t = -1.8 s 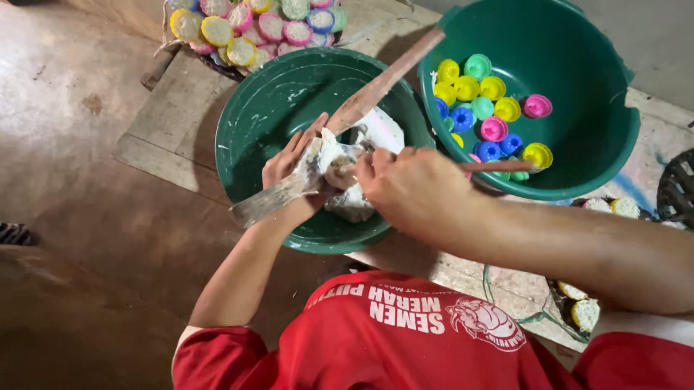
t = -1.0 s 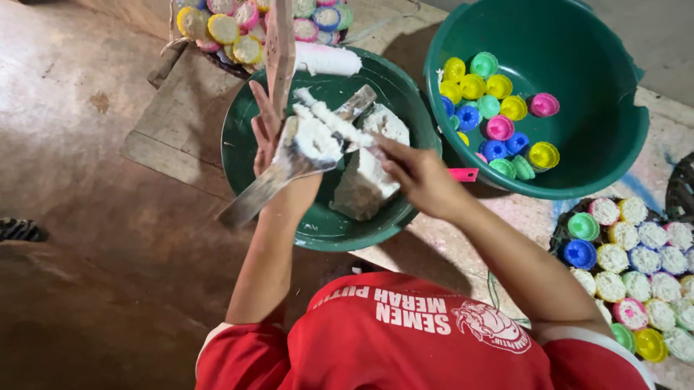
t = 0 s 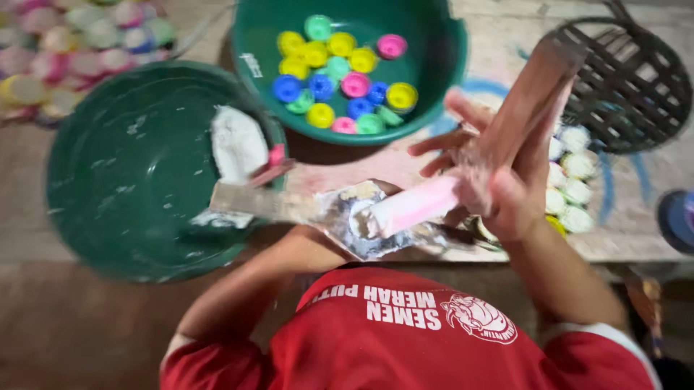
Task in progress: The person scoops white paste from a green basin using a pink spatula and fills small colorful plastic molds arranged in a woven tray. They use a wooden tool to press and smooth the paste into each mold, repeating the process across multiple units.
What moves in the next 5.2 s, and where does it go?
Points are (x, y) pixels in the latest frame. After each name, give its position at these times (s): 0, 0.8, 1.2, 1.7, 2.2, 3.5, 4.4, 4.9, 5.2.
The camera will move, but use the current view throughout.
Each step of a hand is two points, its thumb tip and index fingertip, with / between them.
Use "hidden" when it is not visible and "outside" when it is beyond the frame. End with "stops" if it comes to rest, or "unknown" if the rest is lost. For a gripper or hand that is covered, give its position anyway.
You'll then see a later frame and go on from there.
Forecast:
wooden hinged dough press: (423, 206) (647, 188) (645, 200) (604, 183) (615, 183) (630, 218) (604, 212) stops
left hand: (390, 241)/(395, 199) (594, 218)/(631, 172) (601, 125)/(625, 122) (568, 118)/(579, 119) (579, 116)/(594, 116) (582, 126)/(623, 134) (566, 142)/(571, 148) stops
right hand: (497, 181)/(502, 90) outside/(634, 221) (691, 242)/(635, 264) (641, 221)/(611, 252) (649, 217)/(626, 258) (668, 263)/(610, 282) (630, 242)/(609, 260) (637, 241)/(619, 263) (628, 241)/(617, 277)

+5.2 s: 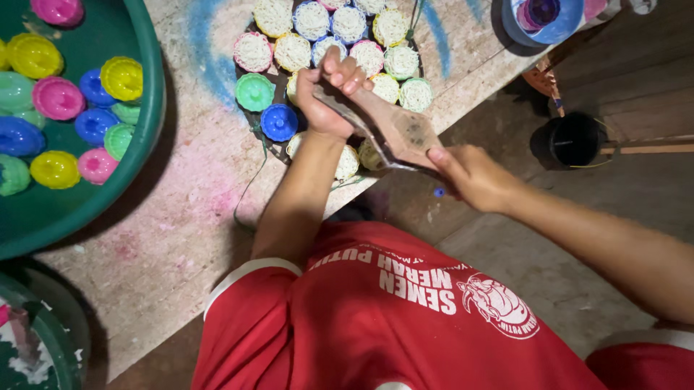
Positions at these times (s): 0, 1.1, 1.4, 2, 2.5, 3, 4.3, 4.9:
wooden hinged dough press: (399, 130) (445, 103) (444, 111) (423, 109) (418, 107) (430, 90) outside outside
left hand: (319, 68)/(328, 73) (360, 156)/(380, 129) (395, 110)/(392, 88) (335, 35)/(358, 61) (337, 31)/(355, 56) (353, 28)/(387, 38) outside/(388, 362) outside
right hand: (433, 148)/(444, 180) (480, 132)/(474, 157) (487, 136)/(476, 172) (460, 122)/(465, 147) (453, 122)/(454, 142) (471, 108)/(473, 131) outside/(492, 373) outside

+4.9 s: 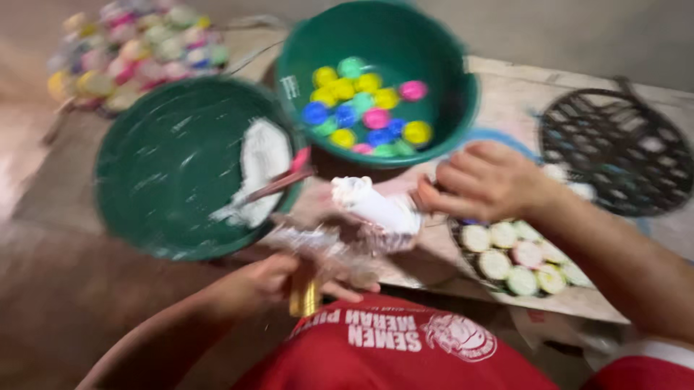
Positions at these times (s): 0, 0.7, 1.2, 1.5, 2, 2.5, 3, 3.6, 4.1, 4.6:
wooden hinged dough press: (347, 236) (119, 187) (115, 185) (114, 174) (159, 161) (147, 168) (157, 161) (119, 133) (135, 128) (119, 103)
long wooden stick: (271, 188) (284, 168) (293, 191) (267, 204) (280, 126) (293, 137) (286, 137) (193, 129) (236, 140) (263, 187)
left hand: (305, 267)/(333, 269) (146, 191)/(114, 174) (148, 182)/(101, 164) (147, 178)/(104, 156) (173, 178)/(151, 143) (170, 180)/(162, 155) (174, 182)/(143, 144) (144, 147)/(113, 121) (176, 150)/(147, 126) (146, 146)/(140, 129)
right hand: (427, 180)/(422, 181) (257, 181)/(262, 179) (256, 198)/(249, 190) (250, 206)/(254, 208) (246, 138)/(249, 133) (241, 154)/(238, 149) (226, 159)/(215, 146) (191, 144)/(160, 114) (228, 159)/(219, 132) (249, 186)/(245, 178)

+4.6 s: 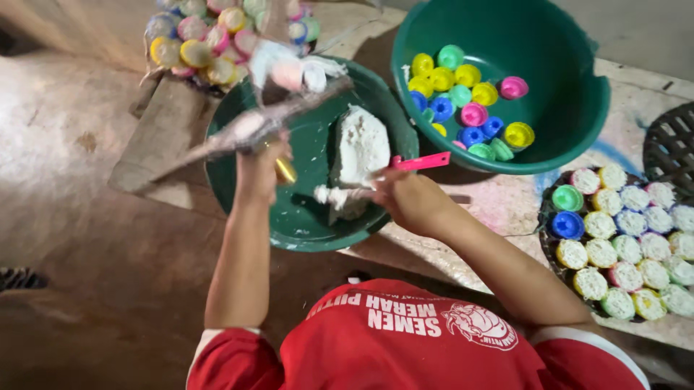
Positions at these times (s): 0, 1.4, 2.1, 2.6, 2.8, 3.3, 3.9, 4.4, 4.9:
wooden hinged dough press: (266, 103) outside outside outside outside outside outside outside outside
long wooden stick: (385, 196) hidden hidden hidden hidden hidden (398, 201) stops
woven tray of molds: (620, 244) (620, 244) (620, 244) (620, 244) (620, 244) (620, 244) (620, 244) (616, 265) (638, 270)
left hand: (284, 147)/(279, 130) outside outside outside outside (679, 324)/outside (607, 218)/(619, 205) (549, 232)/(543, 222) (567, 263)/(558, 247)
right hand: (381, 197)/(374, 187) outside outside outside outside outside outside outside outside

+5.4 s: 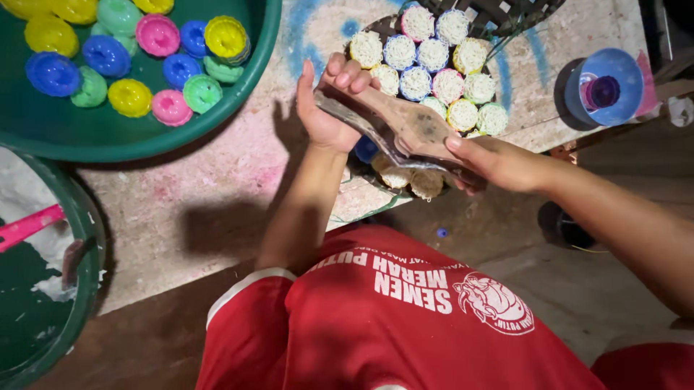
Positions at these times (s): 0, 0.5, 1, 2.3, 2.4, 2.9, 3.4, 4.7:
wooden hinged dough press: (403, 132) (385, 127) (387, 127) (400, 106) (403, 104) (460, 84) (404, 210) outside
left hand: (302, 58)/(332, 70) (300, 72)/(312, 81) (306, 72)/(318, 82) (338, 71)/(366, 103) (350, 101)/(364, 102) (355, 170)/(364, 151) (443, 205)/(446, 129) outside
right hand: (454, 139)/(455, 182) (422, 142)/(432, 159) (424, 144)/(436, 166) (442, 128)/(440, 153) (445, 124)/(446, 149) (497, 124)/(476, 151) (505, 271)/(537, 191) outside

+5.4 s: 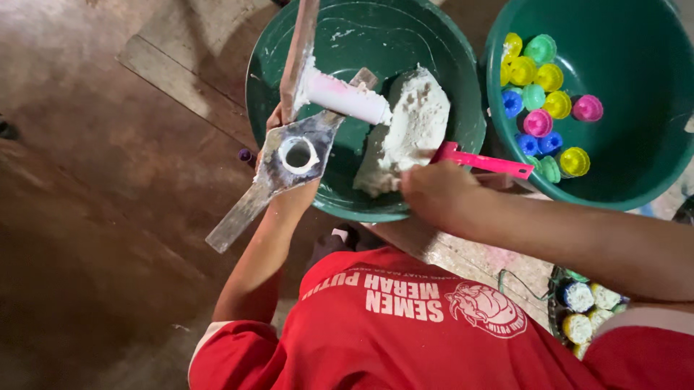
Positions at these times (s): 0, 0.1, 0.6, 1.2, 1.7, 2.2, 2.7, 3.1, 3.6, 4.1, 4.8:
wooden hinged dough press: (295, 128) (298, 127) (376, 122) (356, 118) (324, 79) (342, 64) (370, 103) (334, 107) (310, 82) (278, 32) (622, 335)
long wooden stick: (439, 179) (417, 176) (484, 136) (517, 137) (430, 123) (411, 134) (482, 136) (545, 143) (480, 148) (410, 171) (588, 219)
left hand: (328, 136)/(295, 103) (331, 135)/(300, 103) (365, 133)/(362, 80) (365, 147)/(365, 98) (347, 105)/(321, 52) (355, 95)/(346, 61) (385, 136)/(378, 79) (352, 133)/(351, 86) (337, 108)/(328, 78) (309, 71)/(286, 41) (568, 324)/(562, 289)
right hand: (418, 195)/(418, 190) (399, 187)/(397, 181) (437, 151)/(427, 137) (449, 167)/(440, 148) (444, 150)/(419, 100) (408, 140)/(405, 116) (411, 147)/(411, 137) (480, 162)/(468, 143) (454, 159)/(443, 134) (414, 183)/(395, 150) outside

